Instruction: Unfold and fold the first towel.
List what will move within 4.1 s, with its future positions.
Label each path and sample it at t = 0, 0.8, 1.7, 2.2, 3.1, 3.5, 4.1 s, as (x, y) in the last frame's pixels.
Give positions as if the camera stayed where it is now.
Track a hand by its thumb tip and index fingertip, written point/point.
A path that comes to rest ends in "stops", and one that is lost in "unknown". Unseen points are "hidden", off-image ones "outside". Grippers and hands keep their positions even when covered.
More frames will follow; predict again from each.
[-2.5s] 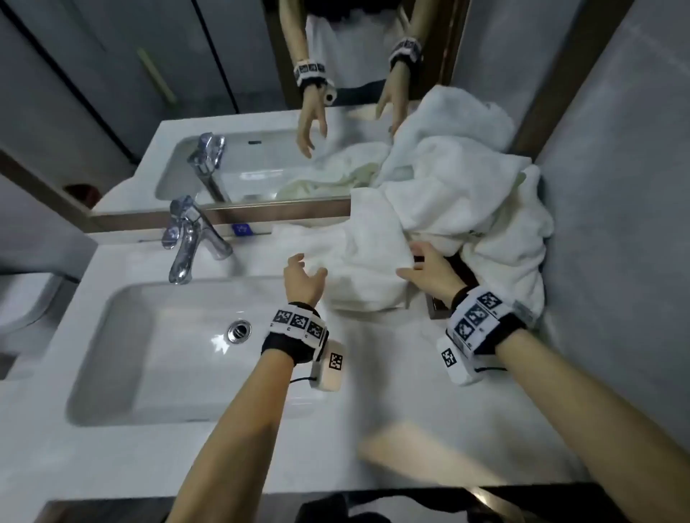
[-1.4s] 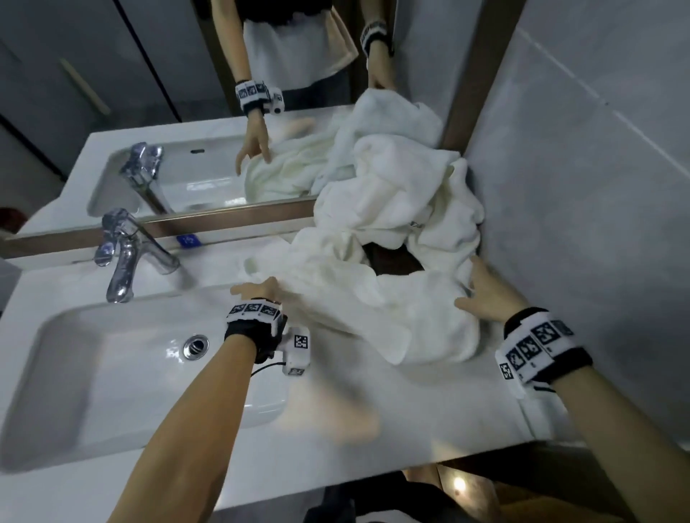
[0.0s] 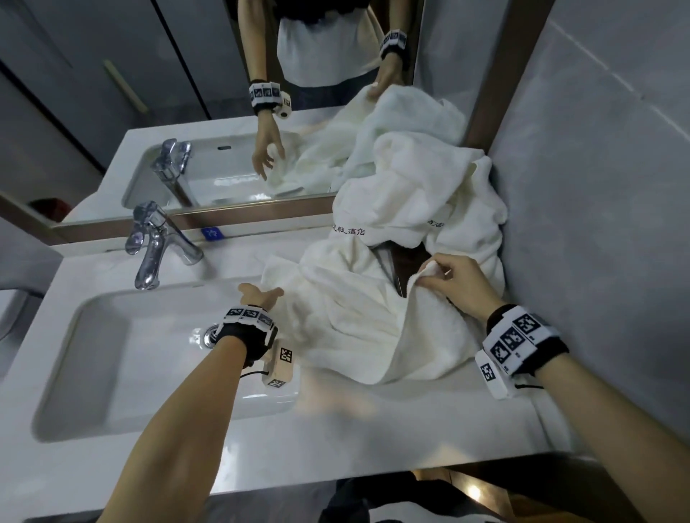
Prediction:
white hotel towel with logo: (361, 313) (346, 301) (354, 318) (341, 291) (336, 298) (333, 294) (328, 289)
left hand: (282, 290)/(241, 290) (306, 247)/(305, 258) (302, 273)/(316, 274) (311, 163)/(308, 185) (316, 181)/(324, 184) (269, 187)/(281, 192) (276, 184)/(277, 189)
right hand: (416, 280)/(417, 277) (341, 265)/(356, 268) (336, 274)/(345, 274) (334, 242)/(333, 225) (357, 252)/(348, 253) (367, 288)/(366, 270) (349, 263)/(366, 261)

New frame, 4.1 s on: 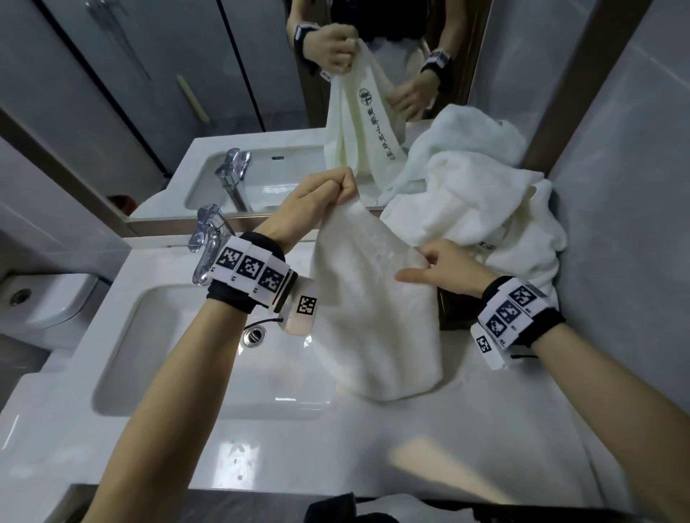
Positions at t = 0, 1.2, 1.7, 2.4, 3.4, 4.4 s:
white hotel towel with logo: (375, 302) (344, 288) (402, 281) (400, 313) (397, 323) (464, 336)
left hand: (337, 196)/(339, 202) (268, 185)/(275, 183) (292, 200)/(303, 200) (305, 229)/(319, 232) (295, 258)/(301, 264) (263, 263)/(278, 272)
right hand: (397, 278)/(414, 278) (401, 280)/(419, 287) (465, 241)/(499, 256) (485, 293)/(510, 310) (505, 284)/(501, 294) outside/(664, 264)

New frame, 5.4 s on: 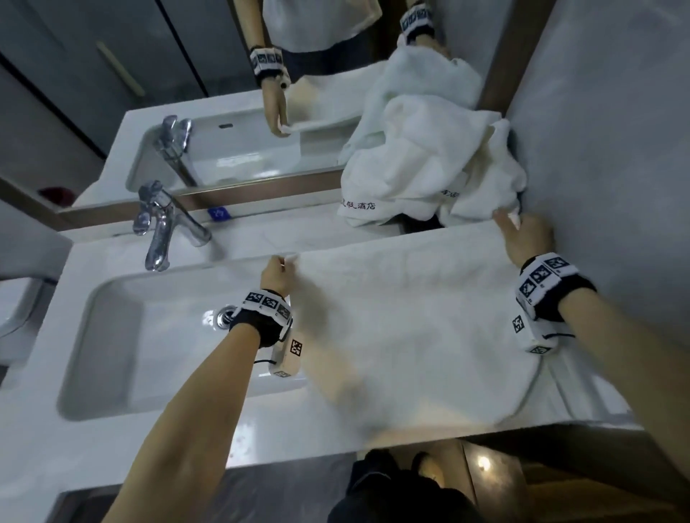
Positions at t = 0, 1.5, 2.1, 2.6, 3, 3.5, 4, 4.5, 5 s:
white hotel towel with logo: (410, 324) (415, 320) (418, 326) (422, 341) (420, 343) (410, 349) (412, 358) (416, 356) (421, 371)
left hand: (291, 260)/(288, 267) (307, 312)/(300, 318) (306, 331)/(308, 333) (320, 379)/(315, 382) (309, 381)/(295, 380) (325, 436)/(324, 416) (301, 412)/(294, 417) (311, 426)/(292, 438) (281, 449)/(304, 444)
right hand: (495, 209)/(507, 234) (512, 288)/(513, 286) (509, 315)/(507, 308) (517, 355)/(512, 358) (526, 353)/(524, 356) (513, 414)/(513, 379) (539, 405)/(552, 390) (537, 426)/(559, 411) (582, 449)/(548, 419)

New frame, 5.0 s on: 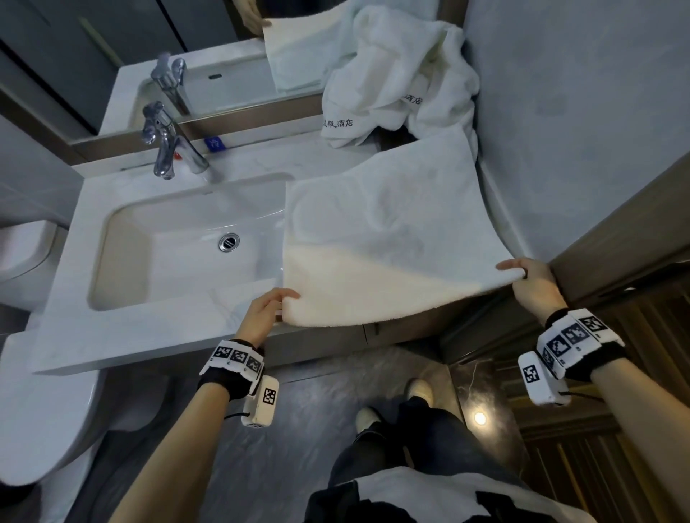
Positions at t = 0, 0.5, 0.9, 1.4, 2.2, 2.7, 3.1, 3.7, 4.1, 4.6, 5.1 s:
white hotel towel with logo: (390, 235) (379, 213) (378, 195) (375, 187) (379, 215) (380, 231) (379, 196) (391, 262) (386, 250) (383, 241) (386, 249)
left hand: (280, 307)/(297, 299) (272, 251)/(276, 247) (267, 206)/(267, 212) (277, 181)/(275, 189) (290, 194)/(294, 206) (272, 218)/(272, 221) (254, 215)/(246, 205) (280, 264)/(265, 268) (290, 245)/(282, 246) (288, 249)/(283, 259) (288, 263)/(282, 267)
right hand: (521, 284)/(496, 269) (489, 217)/(497, 210) (468, 147)/(476, 154) (457, 124)/(463, 134) (450, 168)/(454, 176) (460, 179)/(462, 186) (477, 166)/(487, 168) (482, 235)/(494, 229) (466, 221)/(473, 207) (468, 214)/(473, 218) (480, 226)/(483, 236)

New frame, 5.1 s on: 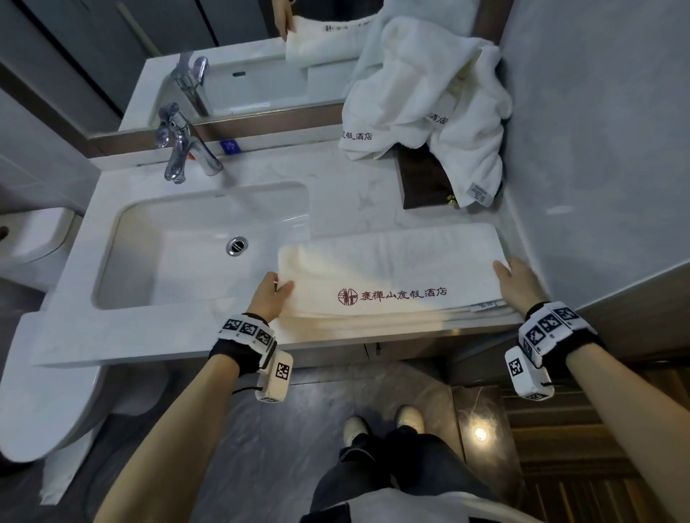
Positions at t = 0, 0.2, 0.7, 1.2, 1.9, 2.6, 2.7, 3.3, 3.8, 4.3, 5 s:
white hotel towel with logo: (394, 276) (394, 273) (394, 284) (395, 284) (394, 289) (408, 278) (418, 267) (352, 270) (357, 270) (355, 277) (441, 265)
left hand: (291, 281)/(284, 284) (285, 273)/(282, 276) (293, 302)/(285, 302) (376, 280)/(373, 251) (321, 276)/(295, 252) (398, 326)/(391, 249) (409, 320)/(397, 244) (308, 280)/(298, 278) (290, 282)/(293, 278) (340, 269)/(321, 243) (435, 257)/(415, 228)
right hand: (497, 262)/(500, 271) (506, 254)/(502, 267) (499, 280)/(500, 286) (400, 271)/(397, 242) (459, 272)/(473, 245) (484, 265)/(498, 257) (485, 247)/(500, 232) (358, 246)/(359, 214) (298, 296)/(303, 264) (359, 266)/(365, 233) (464, 247)/(464, 218)

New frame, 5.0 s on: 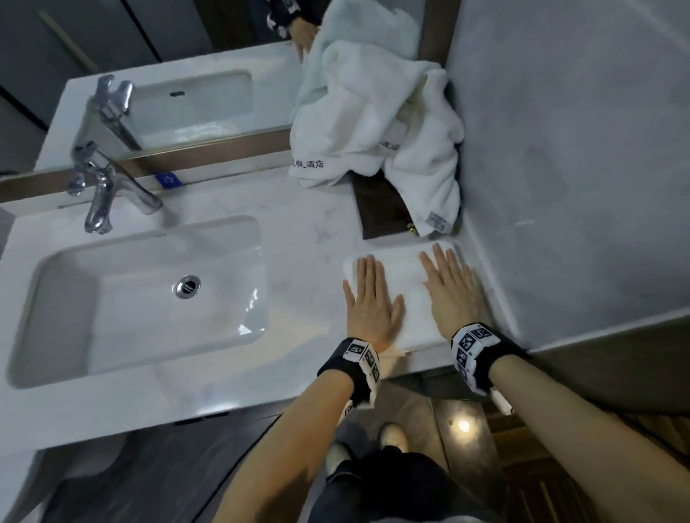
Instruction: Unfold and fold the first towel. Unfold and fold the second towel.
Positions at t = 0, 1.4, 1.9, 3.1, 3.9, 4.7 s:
white hotel towel with logo: (408, 297) (424, 287) stops
white hotel towel with logo: (379, 119) (388, 115) (337, 106) (321, 244) (327, 236) (352, 237)
left hand: (399, 295)/(377, 263) (349, 114)/(357, 82) (234, 100)/(225, 85) (251, 299)/(220, 291) (244, 265)/(252, 267) (329, 263)/(339, 237)
right hand: (428, 281)/(426, 250) (430, 160)/(446, 132) (432, 125)/(437, 89) (400, 213)/(412, 188) (414, 217)/(424, 206) (430, 261)/(454, 233)

